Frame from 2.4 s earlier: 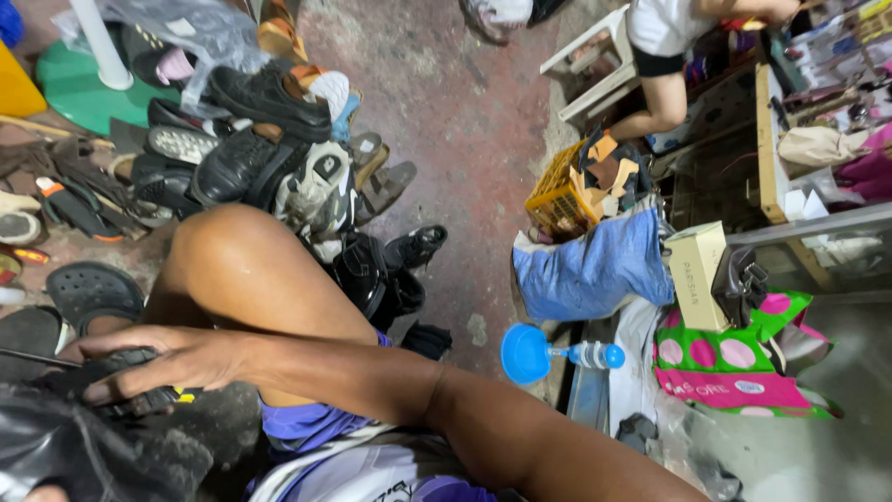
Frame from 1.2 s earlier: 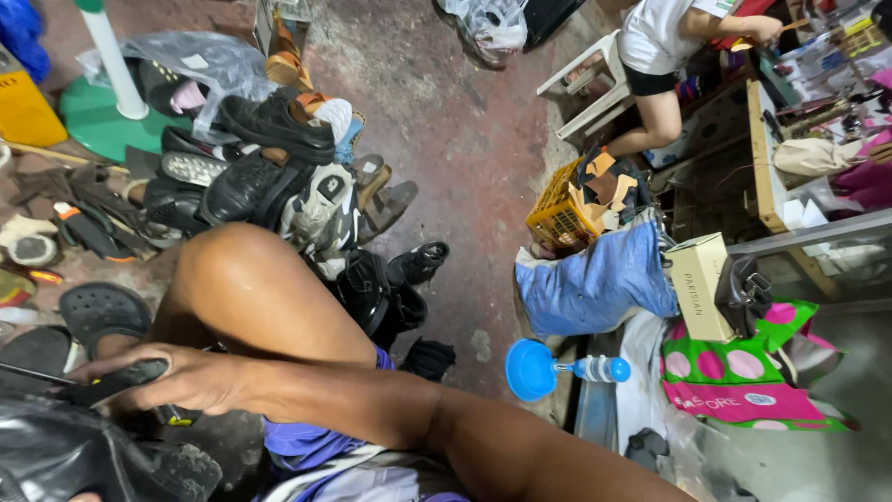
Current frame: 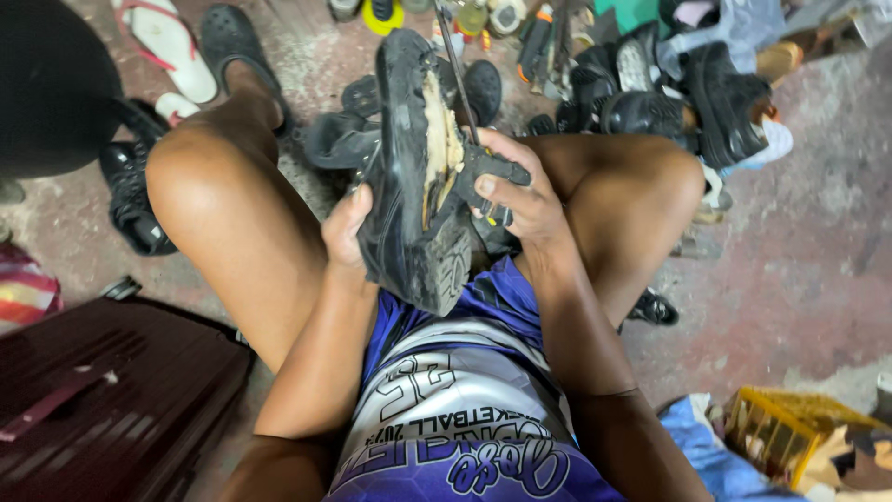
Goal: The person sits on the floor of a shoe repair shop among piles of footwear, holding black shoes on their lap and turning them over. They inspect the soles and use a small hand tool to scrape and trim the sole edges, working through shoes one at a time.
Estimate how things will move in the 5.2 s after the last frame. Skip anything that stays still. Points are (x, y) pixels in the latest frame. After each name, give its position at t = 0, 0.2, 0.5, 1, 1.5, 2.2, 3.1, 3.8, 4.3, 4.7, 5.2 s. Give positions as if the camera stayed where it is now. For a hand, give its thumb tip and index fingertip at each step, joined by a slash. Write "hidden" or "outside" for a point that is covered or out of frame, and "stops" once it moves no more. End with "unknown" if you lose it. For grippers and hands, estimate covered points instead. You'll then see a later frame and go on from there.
black leather shoe with worn sole: (415, 174) (391, 179) (381, 182) (388, 161) (426, 126) (374, 195) (337, 175) (364, 169) (364, 170) (357, 167) (320, 103)
yellow and black screwdriver: (474, 139) (442, 139) (433, 142) (437, 165) (455, 187) hidden (450, 92) (470, 85) (482, 84) (476, 86) (454, 85)
left hand: (361, 187)/(406, 155) (335, 178)/(388, 152) (316, 184)/(372, 149) (346, 141)/(388, 138) (417, 178)/(407, 189) (374, 194)/(369, 220) (303, 182)/(337, 176) (335, 172)/(367, 168) (332, 171)/(368, 171) (330, 173)/(358, 167) (388, 180)/(361, 178)
right hand: (484, 184)/(458, 139) (463, 174)/(430, 140) (459, 173)/(420, 141) (433, 149)/(415, 132) (444, 146)/(438, 133) (411, 172)/(413, 144) (441, 84)/(430, 55) (482, 74)/(456, 48) (530, 71)/(459, 84) (503, 75)/(458, 88) (480, 72)/(434, 87)

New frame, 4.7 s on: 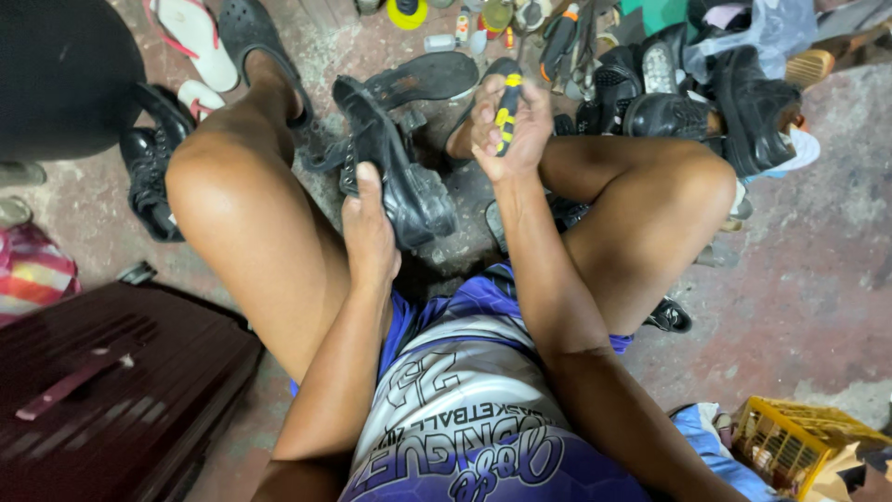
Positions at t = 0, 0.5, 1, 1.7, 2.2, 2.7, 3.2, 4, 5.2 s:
black leather shoe with worn sole: (390, 165) (360, 100) (407, 88) (467, 143) (391, 133) (361, 162) (320, 157) (333, 160) (327, 178)
yellow and black screwdriver: (511, 86) (488, 84) (479, 91) (467, 99) (466, 130) (455, 152) (433, 168) (420, 154) (426, 175)
left hand: (364, 170)/(390, 164) (423, 179)/(396, 176) (436, 200)/(426, 181) (463, 218)/(459, 211) (403, 162)/(401, 168) (385, 157)/(393, 176) (302, 150)/(317, 150) (322, 148)/(329, 157) (334, 143)/(351, 159)
right hand: (539, 77)/(494, 88) (515, 72)/(468, 86) (473, 89)/(440, 87) (472, 103)/(447, 103) (459, 100)/(441, 107) (436, 159)/(438, 167) (421, 162)/(415, 171) (408, 157)/(412, 152) (416, 171)/(421, 170)

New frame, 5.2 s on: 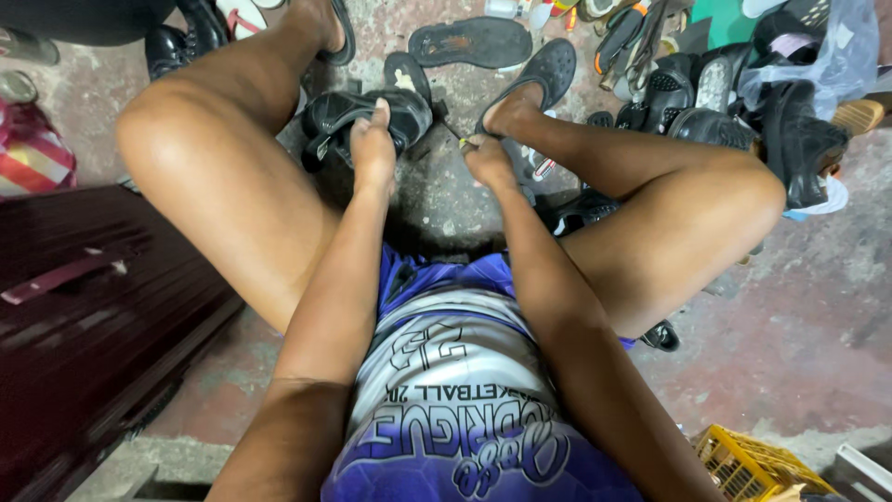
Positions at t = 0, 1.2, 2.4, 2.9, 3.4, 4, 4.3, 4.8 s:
black leather shoe with worn sole: (365, 120) (384, 150) (394, 137) (384, 132) (383, 133) (390, 112) (383, 126) (377, 142)
yellow and black screwdriver: (463, 141) (458, 162) (453, 185) (469, 175) (458, 155) (457, 169) (446, 175) (447, 176)
left hand: (381, 84)/(394, 106) (421, 106)/(407, 136) (447, 119)/(428, 133) (428, 114)/(423, 132) (429, 115)/(427, 126) (434, 106)/(424, 120) (400, 101)/(391, 127) (359, 127)/(395, 164)
right hand: (455, 134)/(458, 134) (458, 171)/(458, 158) (448, 189)/(450, 169) (469, 184)/(465, 169) (462, 175)/(455, 156) (453, 176)/(452, 151) (446, 196)/(441, 160) (458, 200)/(447, 173)

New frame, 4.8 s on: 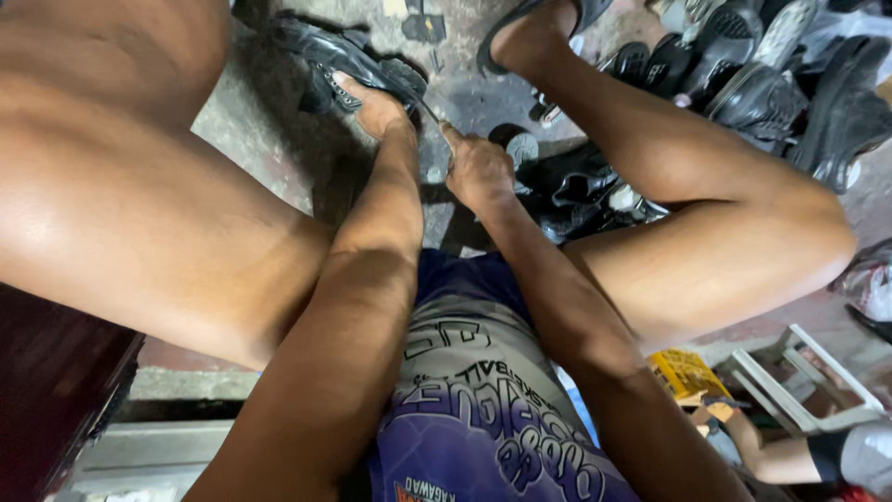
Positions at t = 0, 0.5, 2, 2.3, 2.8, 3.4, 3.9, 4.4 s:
black leather shoe with worn sole: (348, 67) (372, 56) (367, 69) (359, 62) (379, 65) (376, 70) (388, 62) (391, 67)
left hand: (325, 50)/(372, 95) (347, 24)/(374, 72) (337, 32)/(360, 71) (335, 30)/(348, 51) (336, 28)/(362, 73) (337, 26)/(371, 60) (339, 19)/(372, 65) (341, 19)/(365, 64)
right hand: (456, 162)/(444, 123) (450, 171)/(446, 118) (430, 135)/(428, 104) (452, 125)/(437, 96) (447, 140)/(442, 106) (450, 155)/(436, 113) (433, 122)/(429, 87) (452, 139)/(442, 105)

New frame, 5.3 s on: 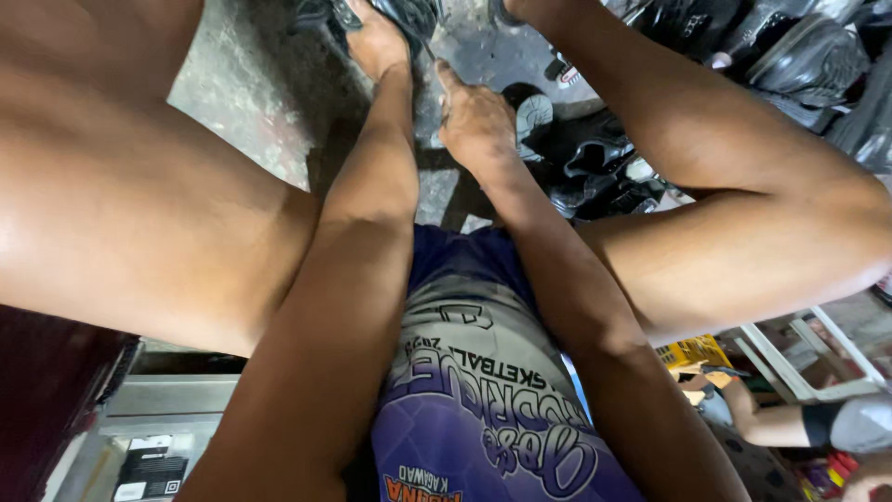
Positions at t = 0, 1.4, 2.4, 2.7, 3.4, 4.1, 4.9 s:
black leather shoe with worn sole: (383, 17) (378, 10) outside (366, 6) (353, 4) (376, 29) (376, 28)
yellow and black screwdriver: (440, 70) (427, 54) (432, 44) (450, 64) (441, 82) (436, 96) (436, 97)
left hand: outside/(357, 20) outside/(361, 3) outside outside outside/(341, 4) outside/(355, 31) outside/(348, 22)
right hand: (450, 111)/(442, 60) (439, 98)/(427, 47) (437, 96)/(429, 30) (449, 76)/(442, 42) (438, 82)/(426, 43) (442, 126)/(432, 80) (443, 121)/(440, 86)

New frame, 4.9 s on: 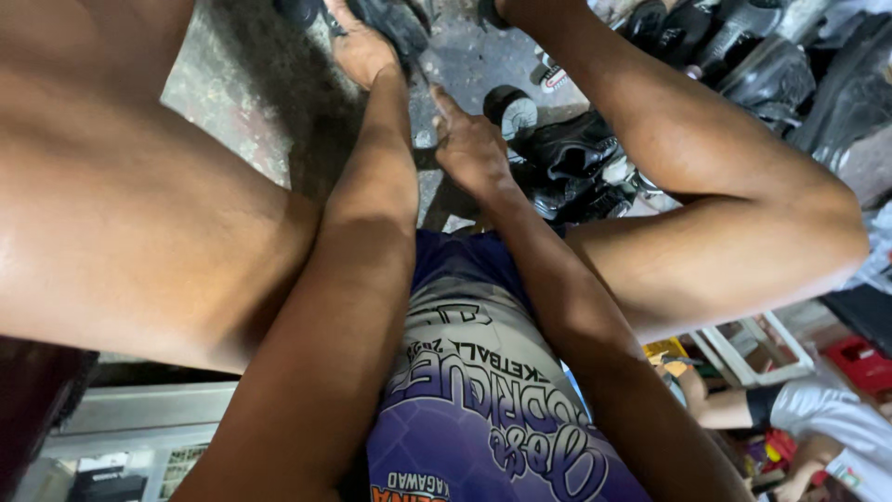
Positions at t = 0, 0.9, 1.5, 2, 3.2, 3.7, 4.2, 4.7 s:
black leather shoe with worn sole: (374, 22) (380, 24) (384, 12) (398, 20) hidden (544, 22) (674, 168) (574, 156)
yellow and black screwdriver: (432, 95) (421, 78) (481, 16) (467, 73) (654, 434) (631, 334) (652, 318) (734, 317)
left hand: outside/(342, 14) outside/(352, 19) outside outside outside outside (831, 138)/(823, 95) (637, 152)/(624, 105)
right hand: (439, 120)/(436, 84) (429, 91)/(422, 56) (495, 31)/(471, 18) (463, 78)/(462, 51) (637, 459)/(673, 385) (610, 345)/(663, 293) (638, 331)/(687, 268) (721, 353)/(745, 327)

